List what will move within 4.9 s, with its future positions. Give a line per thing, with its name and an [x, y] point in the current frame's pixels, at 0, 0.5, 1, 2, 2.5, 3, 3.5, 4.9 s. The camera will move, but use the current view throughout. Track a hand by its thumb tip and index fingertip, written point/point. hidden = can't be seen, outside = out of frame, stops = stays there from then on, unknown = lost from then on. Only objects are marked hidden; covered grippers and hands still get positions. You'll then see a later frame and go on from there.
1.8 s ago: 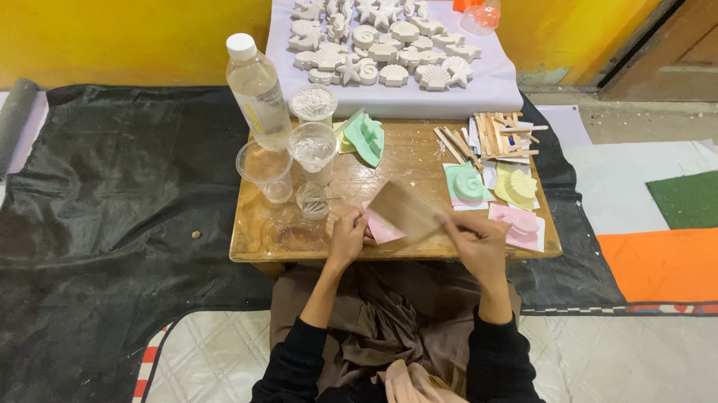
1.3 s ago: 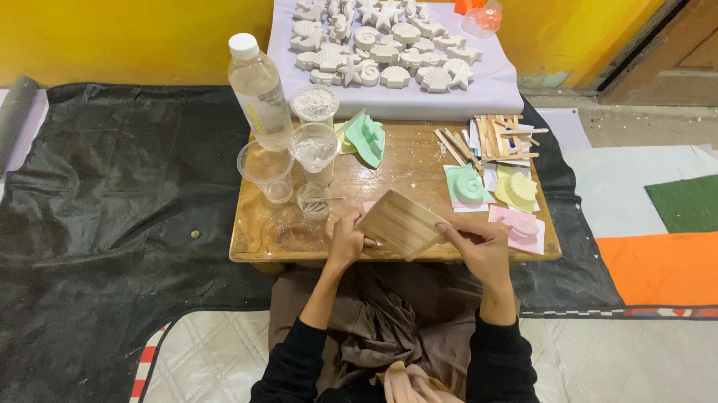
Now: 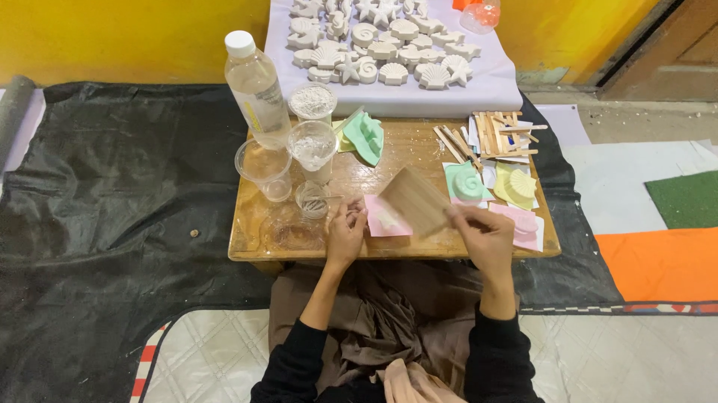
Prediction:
square popsicle-stick board: [416, 201] [430, 188] [403, 218] [410, 216] [410, 217] [416, 205] [428, 195] [422, 200]
pink starfish mold: [387, 217] [386, 214] [375, 226] [383, 230] [385, 233] [391, 230] stops
left hand: [365, 207]/[359, 195] [361, 215]/[354, 195] [360, 212]/[355, 193] [368, 212]/[371, 210] [366, 215]/[368, 207] [371, 216]/[369, 214] stops

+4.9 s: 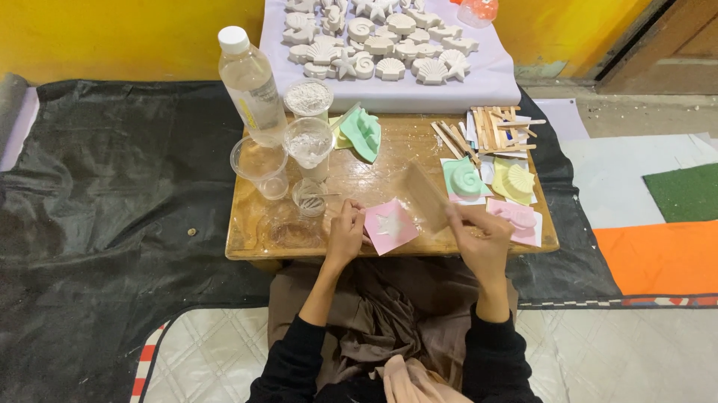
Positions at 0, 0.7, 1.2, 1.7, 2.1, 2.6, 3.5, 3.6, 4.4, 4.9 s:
square popsicle-stick board: [422, 197] [402, 223] [423, 199] [436, 191] [416, 220] [439, 186] [416, 203] [420, 200] [428, 200] [416, 204]
left hand: [365, 213]/[366, 211] [362, 213]/[363, 209] [373, 215]/[375, 210] [371, 215]/[373, 213] [370, 215]/[377, 209] [356, 208]/[359, 205] [366, 210]/[365, 209] [368, 209]/[367, 208] [363, 205]/[356, 191] [361, 209]/[352, 193]
right hand: [448, 210]/[446, 211] [436, 227]/[439, 224] [448, 211]/[448, 214] [463, 207]/[461, 203] [452, 224]/[455, 224] [469, 207]/[468, 212] [450, 215]/[452, 218] [454, 209]/[454, 212] [456, 213]/[455, 216] [445, 215]/[444, 216]

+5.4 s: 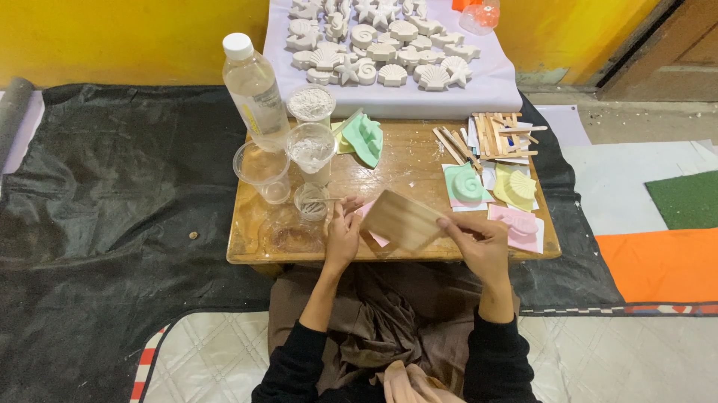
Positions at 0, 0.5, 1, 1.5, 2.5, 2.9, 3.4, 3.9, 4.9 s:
square popsicle-stick board: [403, 221] [407, 215] [418, 205] [429, 194] [433, 192] [415, 209] [427, 193] [435, 188] [429, 194]
pink starfish mold: [374, 227] [378, 228] [386, 217] [389, 213] [389, 215] stops
left hand: [360, 214]/[352, 199] [366, 218]/[360, 198] [370, 220]/[359, 200] [373, 221]/[365, 201] [370, 230]/[366, 200] [369, 230]/[365, 200] [369, 227]/[364, 199] [367, 221]/[361, 198] [363, 218]/[365, 201]
right hand: [442, 221]/[443, 219] [442, 219]/[445, 218] [452, 214]/[453, 213] [456, 211]/[456, 211] [456, 212]/[457, 207] [441, 222]/[441, 219] [448, 216]/[448, 217] stops

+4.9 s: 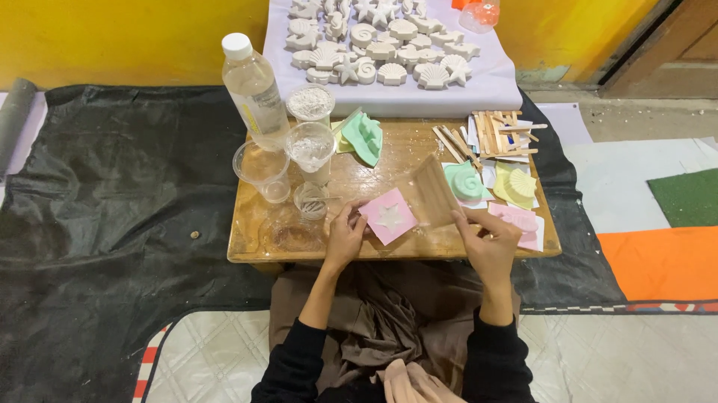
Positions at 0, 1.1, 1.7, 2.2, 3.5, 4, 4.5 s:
square popsicle-stick board: [431, 193] [403, 222] [411, 209] [405, 217] [413, 218] [434, 198] [426, 211]
pink starfish mold: [388, 216] [372, 214] [383, 222] [379, 225] [387, 221] stops
right hand: [454, 213]/[456, 213] [438, 227]/[443, 232] [444, 220]/[443, 225] [441, 224]/[445, 228] [443, 230]/[447, 230] [457, 223]/[459, 228] [457, 227]/[460, 231]

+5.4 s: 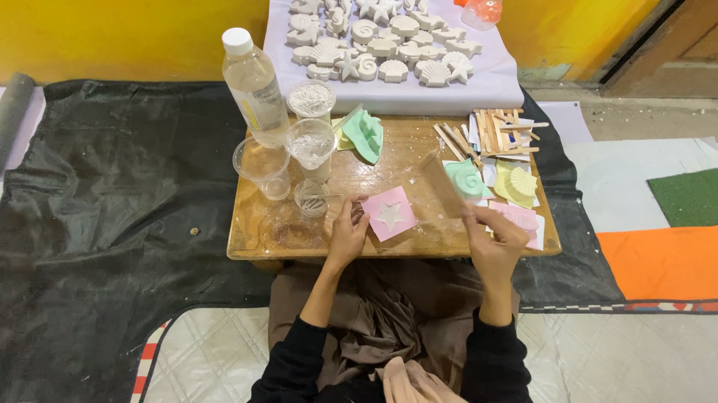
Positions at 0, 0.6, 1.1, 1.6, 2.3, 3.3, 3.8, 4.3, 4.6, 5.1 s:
square popsicle-stick board: [443, 186] [428, 199] [440, 194] [446, 194] [423, 210] [416, 210] [422, 201] [422, 200] [433, 198] [500, 137]
pink starfish mold: [389, 214] [388, 217] [390, 217] [390, 222] [391, 226] stops
left hand: [369, 214]/[366, 194] [369, 210]/[366, 196] [372, 207]/[373, 206] [375, 212]/[372, 210] [372, 214]/[374, 213] [368, 215]/[368, 208] stops
right hand: [465, 210]/[465, 214] [456, 217]/[458, 225] [464, 213]/[464, 219] [468, 213]/[467, 219] [451, 221]/[453, 225] [445, 217]/[450, 222] [453, 215]/[452, 218] [455, 214]/[456, 218] [458, 214]/[460, 217] [532, 155]/[533, 159]

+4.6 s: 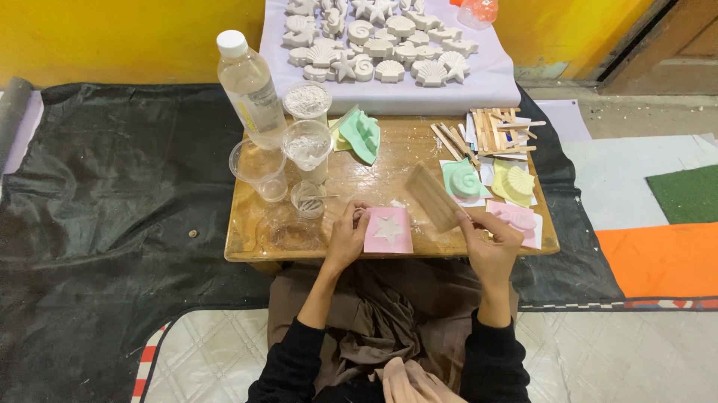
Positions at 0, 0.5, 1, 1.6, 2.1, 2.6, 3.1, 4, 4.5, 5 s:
square popsicle-stick board: [432, 198] [499, 135] [501, 128] [498, 119] [498, 119] [493, 125] stops
white paper card: hidden hidden hidden hidden hidden [488, 148] [492, 150] [396, 221] stops
left hand: [367, 213]/[369, 207] [368, 213]/[367, 208] [364, 214]/[365, 209] [362, 216]/[362, 210] [362, 215]/[362, 211] [363, 215]/[363, 211] [366, 214]/[364, 209] [378, 214]/[367, 221] [376, 217]/[365, 221] [380, 218]/[367, 192]
right hand: [458, 213]/[459, 216] [531, 153]/[532, 157] [516, 150]/[528, 125] [510, 146]/[500, 131] [505, 135]/[512, 134] [498, 141]/[501, 141] [527, 136]/[528, 143] [414, 213]/[421, 209] [409, 225]/[398, 220] [403, 238]/[386, 225]

